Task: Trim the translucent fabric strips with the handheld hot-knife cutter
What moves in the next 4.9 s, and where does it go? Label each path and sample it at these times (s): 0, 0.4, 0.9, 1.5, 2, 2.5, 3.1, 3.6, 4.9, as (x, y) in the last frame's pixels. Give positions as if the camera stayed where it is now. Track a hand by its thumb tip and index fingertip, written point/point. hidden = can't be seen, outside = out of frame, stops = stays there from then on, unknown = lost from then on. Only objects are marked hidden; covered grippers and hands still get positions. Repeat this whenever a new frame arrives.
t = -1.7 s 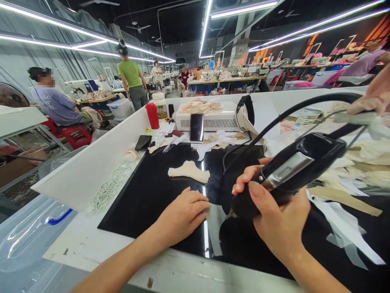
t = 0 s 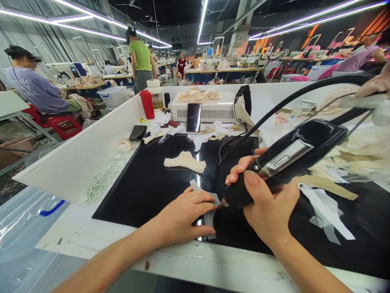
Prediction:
black handheld hot-knife cutter: (282, 161) (281, 161) (283, 168) (293, 184) (290, 185) (299, 159) (281, 162) (280, 162) (272, 181)
translucent fabric piece: (209, 208) (209, 207) (209, 208) (210, 212) (210, 210) (213, 198) (211, 202) (212, 203) (209, 207)
left hand: (214, 236)/(220, 212) (215, 238)/(218, 211) (214, 241)/(220, 211) (213, 243)/(223, 208) (215, 241)/(221, 207) (209, 221)/(211, 215) (206, 213)/(213, 210) (205, 215)/(214, 210) (211, 236)/(214, 218)
right hand: (241, 170)/(256, 154) (241, 169)/(256, 155) (241, 176)/(254, 161) (248, 194)/(256, 171) (246, 191)/(253, 173) (256, 164)/(271, 152) (238, 172)/(252, 157) (241, 170)/(253, 156) (232, 185)/(245, 167)

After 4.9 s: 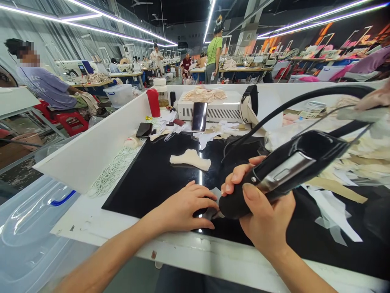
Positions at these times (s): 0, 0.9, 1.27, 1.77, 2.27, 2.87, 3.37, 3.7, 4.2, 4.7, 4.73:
black handheld hot-knife cutter: (283, 173) (327, 163) (324, 160) (345, 162) (327, 160) (329, 148) stops
translucent fabric piece: (214, 203) (223, 203) (224, 203) (226, 205) (220, 206) (217, 202) (212, 204) (202, 196) (192, 184) (191, 158) (191, 158)
left hand: (215, 231)/(219, 215) (219, 235)/(227, 215) (219, 233)/(227, 214) (218, 232)/(227, 214) (214, 210)/(220, 198) (211, 195)/(211, 194) (210, 193)/(209, 195) (200, 190)/(198, 181) (192, 179)/(189, 169) (189, 153)/(192, 143) (189, 153)/(192, 144)
right hand: (241, 180)/(253, 164) (271, 166)/(289, 155) (273, 166)/(287, 155) (288, 165)/(307, 156) (275, 164)/(295, 158) (282, 193)/(300, 186) (220, 196)/(216, 193) (214, 195)/(211, 201) (203, 181)/(198, 185) (197, 157)/(196, 159) (196, 157)/(197, 159)

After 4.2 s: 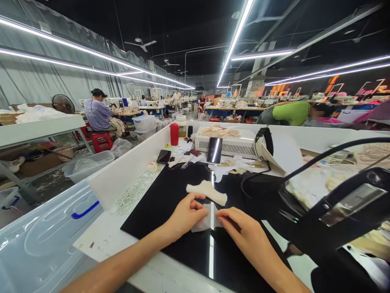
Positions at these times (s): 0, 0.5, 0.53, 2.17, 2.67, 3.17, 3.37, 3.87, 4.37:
translucent fabric piece: (209, 218) (207, 189) stops
left hand: (209, 212)/(205, 201) (205, 183)/(209, 174) (205, 184)/(209, 175) outside/(280, 283) outside/(283, 286) (292, 288)/(278, 288) (288, 285)/(281, 285) (284, 281)/(285, 282) (285, 281)/(291, 283)
right hand: (221, 216)/(215, 220) (214, 188)/(213, 191) (213, 189)/(213, 191) unknown

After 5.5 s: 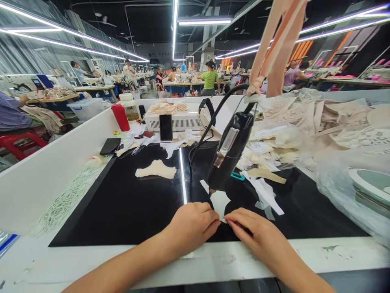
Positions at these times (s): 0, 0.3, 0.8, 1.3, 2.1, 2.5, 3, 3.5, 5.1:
left hand: (218, 222)/(217, 221) (219, 224)/(216, 223) (214, 220)/(217, 222) (215, 224)/(217, 222) (211, 222)/(218, 221) (210, 220)/(213, 222) (213, 222)/(216, 226) (222, 227)/(223, 226) (229, 230)/(226, 233)
right hand: (232, 218)/(224, 223) (227, 218)/(223, 225) (224, 218)/(215, 221) (223, 219)/(217, 223) (220, 219)/(214, 223) (221, 218)/(216, 222) (230, 201)/(229, 205) (228, 186)/(231, 192) (266, 130)/(265, 135)

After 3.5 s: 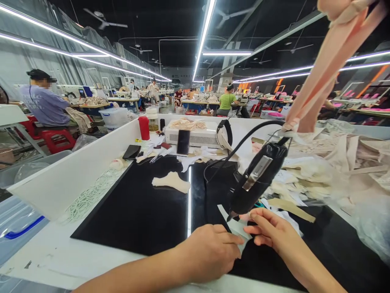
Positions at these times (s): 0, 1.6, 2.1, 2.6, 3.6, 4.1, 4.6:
translucent fabric piece: (239, 230) hidden (263, 238) (204, 247) (185, 231) (185, 228) (186, 226)
left hand: (237, 258)/(237, 257) (246, 264)/(242, 267) (238, 227)/(236, 243) (209, 234)/(206, 233) (185, 219)/(183, 221) (184, 213)/(186, 214) (180, 208)/(182, 211)
right hand: (246, 211)/(249, 219) (293, 159)/(291, 164) (329, 229)/(319, 229) unknown

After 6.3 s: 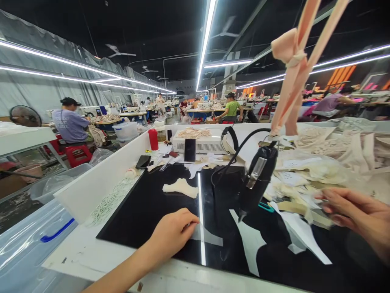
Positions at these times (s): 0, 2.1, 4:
translucent fabric piece: (202, 234) (216, 249) (193, 237)
left hand: (191, 224)/(199, 226) (218, 253)/(208, 251) (197, 250)/(189, 249)

